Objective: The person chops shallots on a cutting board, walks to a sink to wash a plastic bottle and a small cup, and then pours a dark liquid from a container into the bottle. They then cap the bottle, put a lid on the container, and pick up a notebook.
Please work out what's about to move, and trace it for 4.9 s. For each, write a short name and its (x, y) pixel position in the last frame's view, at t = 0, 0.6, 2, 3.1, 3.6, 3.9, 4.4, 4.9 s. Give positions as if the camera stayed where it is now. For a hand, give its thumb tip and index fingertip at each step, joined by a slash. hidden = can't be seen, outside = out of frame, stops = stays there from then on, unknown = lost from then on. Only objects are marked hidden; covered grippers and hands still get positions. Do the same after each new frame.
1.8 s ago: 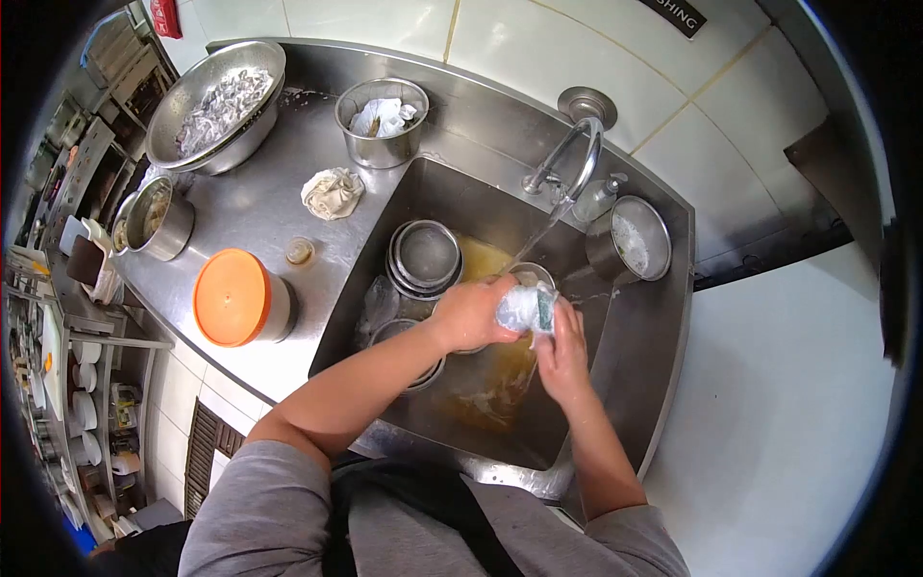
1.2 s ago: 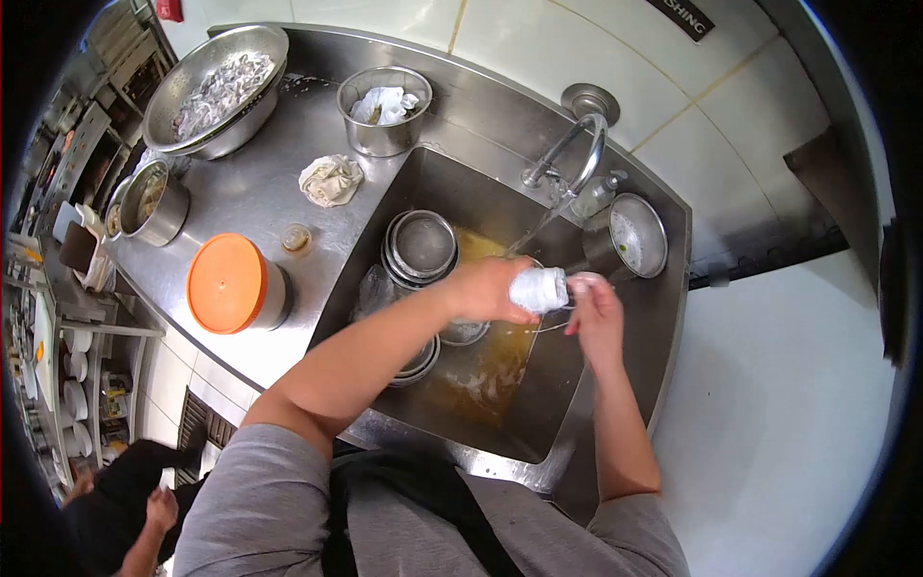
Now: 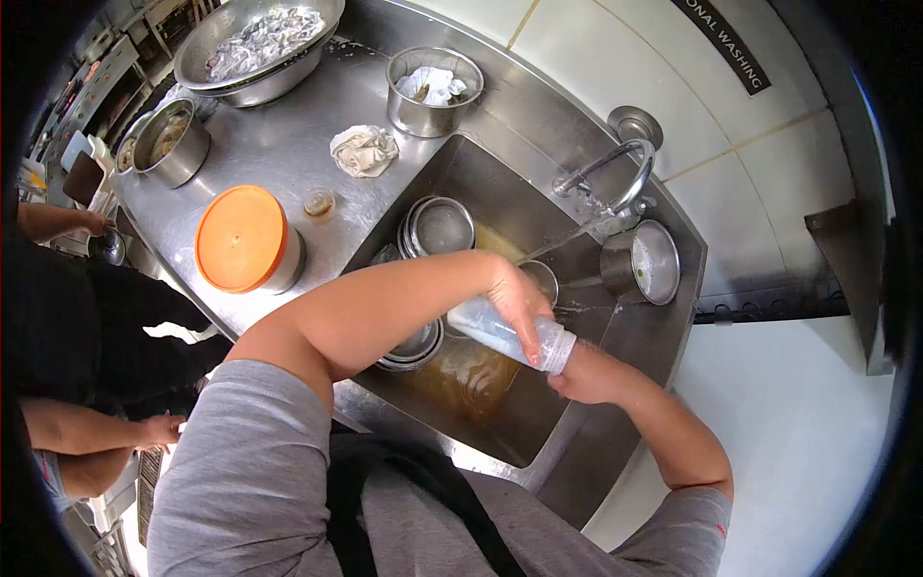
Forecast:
translucent plastic squeeze bottle: (509, 333) (514, 334) (482, 287) (547, 318) (585, 250) (557, 244) (570, 243) (560, 237)
soapy sponge: (499, 327) hidden (562, 307) (579, 255) (673, 253) (643, 266) stops
left hand: (532, 363)/(537, 345) (504, 361)/(527, 336) (464, 301)/(485, 262) (572, 306)/(579, 292) (593, 204)/(608, 234) (544, 215)/(561, 229) (584, 212)/(581, 211) (571, 253)/(565, 224)
right hand: (547, 365)/(531, 349) (524, 361)/(519, 342) (565, 333)/(564, 323) (591, 250)/(580, 243) (684, 234)/(685, 248) (556, 224)/(580, 219) (597, 243)/(582, 231) (587, 223)/(574, 216)

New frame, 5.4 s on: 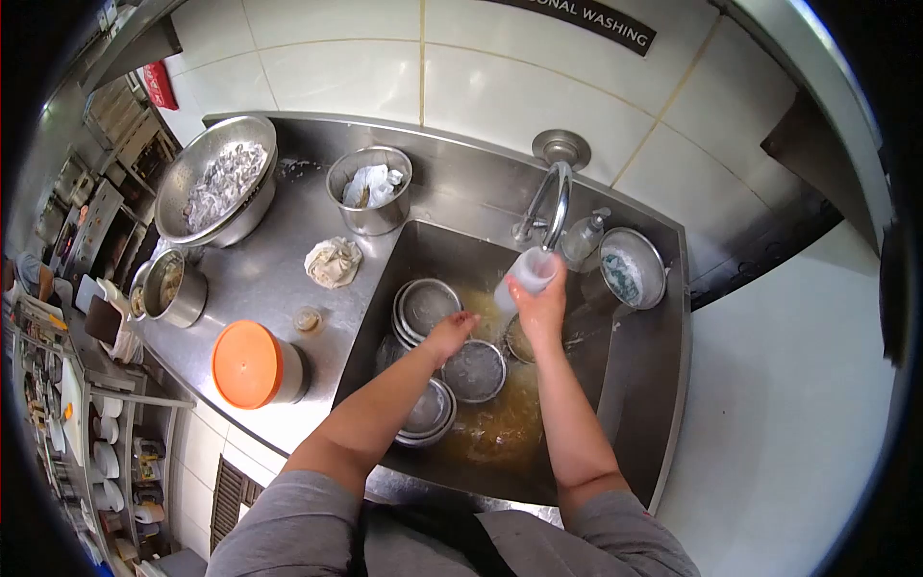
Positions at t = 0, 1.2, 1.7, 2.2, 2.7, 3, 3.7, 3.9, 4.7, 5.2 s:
translucent plastic squeeze bottle: (524, 280) (509, 300) (519, 279) (510, 293) (501, 306) (505, 298) (245, 384) (141, 340) (181, 362) (181, 362)
small clear cup-like bottle cap: (307, 320) (307, 320) (307, 320) (307, 320) (307, 320) (307, 320) (307, 320) (307, 320) (423, 382) (505, 312)
left hand: (480, 314)/(471, 309) (505, 335)/(486, 284) (460, 311)/(460, 315) (557, 273)/(554, 249) (459, 385)/(457, 350) (434, 396)/(427, 365) (257, 418)/(199, 342) (155, 347)/(127, 325) (392, 347)/(418, 353) (507, 282)/(520, 289)
right hand: (506, 276)/(546, 251) (501, 273)/(534, 258) (510, 275)/(543, 254) (553, 289)/(529, 277) (499, 280)/(522, 263) (516, 264)/(534, 254) (443, 379)/(447, 368) (340, 355)/(334, 321) (393, 417)/(391, 361) (605, 280)/(600, 258)

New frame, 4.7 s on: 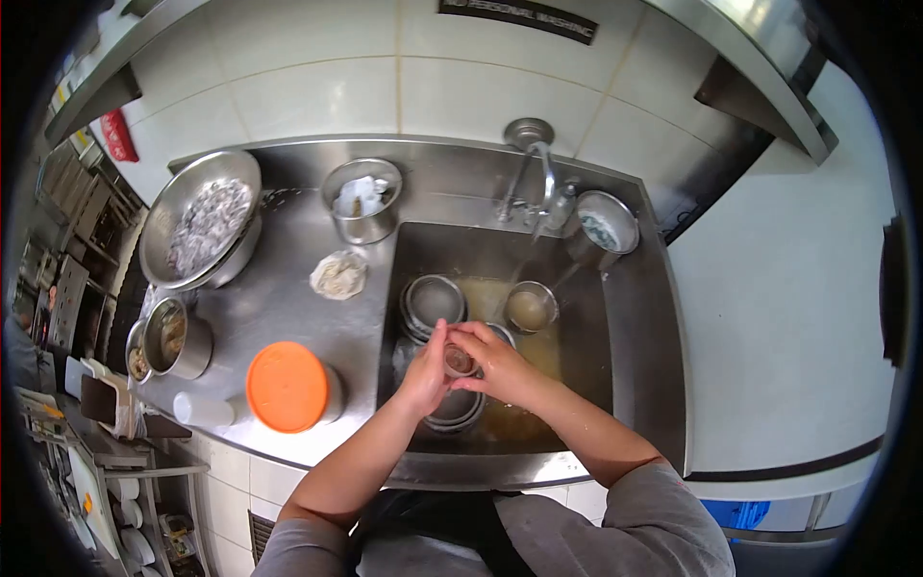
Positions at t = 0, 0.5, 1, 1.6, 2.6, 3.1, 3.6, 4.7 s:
soapy sponge: (600, 231) (596, 223) (623, 211) (518, 328) (506, 338) (546, 311) (541, 309) (535, 299)
small clear cup-like bottle cap: (459, 359) (506, 286) (504, 271) hidden hidden (491, 320) hidden hidden
left hand: (442, 321)/(461, 324) (510, 253)/(520, 258) (517, 244)/(525, 242) (503, 312)/(516, 310) (488, 314)/(499, 312) (502, 291)/(510, 291) (523, 290)/(525, 286) (511, 288)/(524, 278)
right hand: (457, 385)/(447, 331) (584, 240)/(575, 223) (614, 214)/(623, 203) (519, 344)/(511, 331) (511, 347)/(498, 336) (554, 292)/(540, 289) (538, 292)/(534, 299) (532, 285)/(534, 288)

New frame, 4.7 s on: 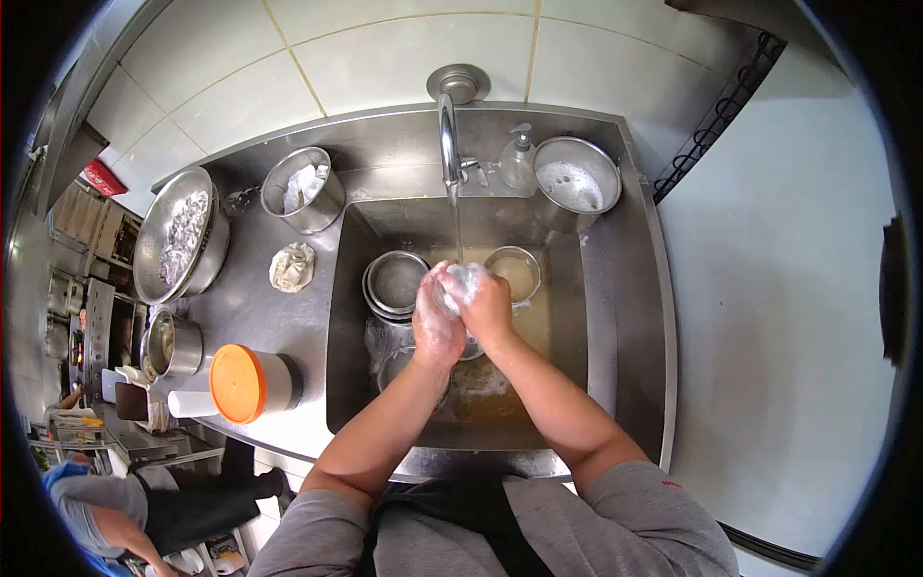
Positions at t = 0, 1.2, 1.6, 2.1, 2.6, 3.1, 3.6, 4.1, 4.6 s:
soapy sponge: (460, 284) (572, 183) stops
left hand: (426, 275)/(447, 260) (441, 202)/(458, 198) (471, 192)/(473, 175) (437, 233)/(447, 235) (442, 230)/(455, 231) (424, 201)/(445, 197) (442, 182)/(452, 187) (431, 217)/(448, 221) (314, 427)/(301, 402)
right hand: (442, 272)/(454, 273) (453, 197)/(453, 204) (473, 191)/(444, 189) (435, 230)/(441, 196) (456, 243)/(460, 199) (455, 196)/(446, 199) (433, 199)/(435, 185) (436, 214)/(443, 193) (438, 224)/(450, 191)

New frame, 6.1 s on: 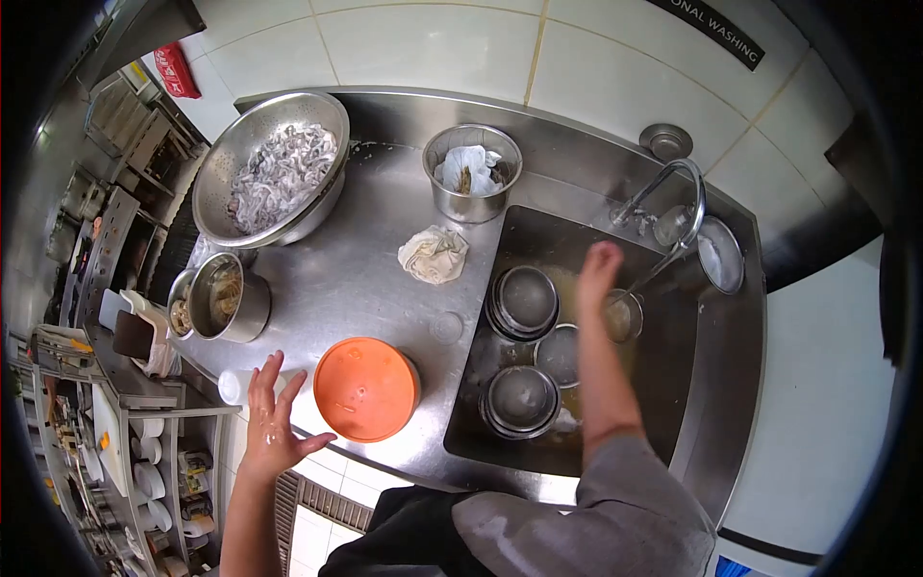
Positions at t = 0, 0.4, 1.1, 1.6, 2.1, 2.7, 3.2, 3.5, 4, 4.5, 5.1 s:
translucent plastic squeeze bottle: (249, 388) (249, 388) (249, 388) (249, 388) (249, 388) (259, 384) (259, 413) (283, 393) (426, 400) (445, 399) (445, 401)
plastic tub of dark sauce: (381, 388) (381, 388) (392, 387) (392, 392) (390, 383) (398, 379) (445, 382) (461, 394) (448, 361) (452, 386) (425, 466)
round orange lid: (363, 389) (363, 389) (374, 386) (372, 387) (305, 350) (329, 325) stops
left hand: (333, 434)/(302, 369) (341, 437)/(328, 368) (391, 444)/(413, 390) (365, 441)/(358, 424) (264, 355)/(282, 354) (240, 388)/(243, 370) (223, 423)/(213, 388) (262, 437)/(249, 385) (415, 473)/(413, 410) (432, 473)/(428, 403) (435, 471)/(428, 403)
right hand: (592, 242)/(599, 240) (635, 224)/(655, 222) (371, 422)/(387, 353) (375, 433)/(384, 361) (413, 421)/(433, 358) (425, 395)/(419, 354) (496, 421)/(501, 377) (524, 434)/(536, 388) (609, 461)/(665, 439) (671, 492)/(770, 533) unknown

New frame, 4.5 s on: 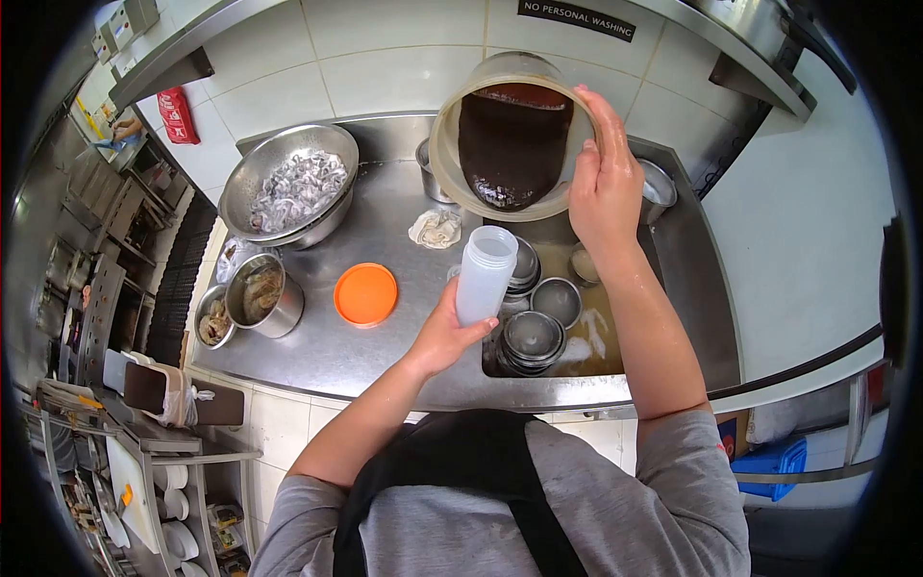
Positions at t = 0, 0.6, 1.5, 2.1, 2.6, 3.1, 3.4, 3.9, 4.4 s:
translucent plastic squeeze bottle: (485, 277) (485, 280) (485, 283) (484, 266) (485, 257) (486, 252) (486, 249) stops
plastic tub of dark sauce: (511, 140) (517, 125) (523, 90) (519, 88) (520, 79) (517, 77) (517, 75) (516, 80) (522, 100)
left hand: (494, 318)/(476, 270) (495, 317)/(477, 270) (499, 317)/(479, 271) (500, 302)/(476, 251) (501, 293)/(476, 240) unknown
right hand: (593, 143)/(580, 86) (608, 124)/(596, 66) (634, 98)/(625, 26) (629, 101)/(622, 30) (637, 94)/(629, 24) (635, 89)/(635, 23) (636, 85)/(638, 19) (621, 97)/(632, 36) (603, 143)/(624, 98)

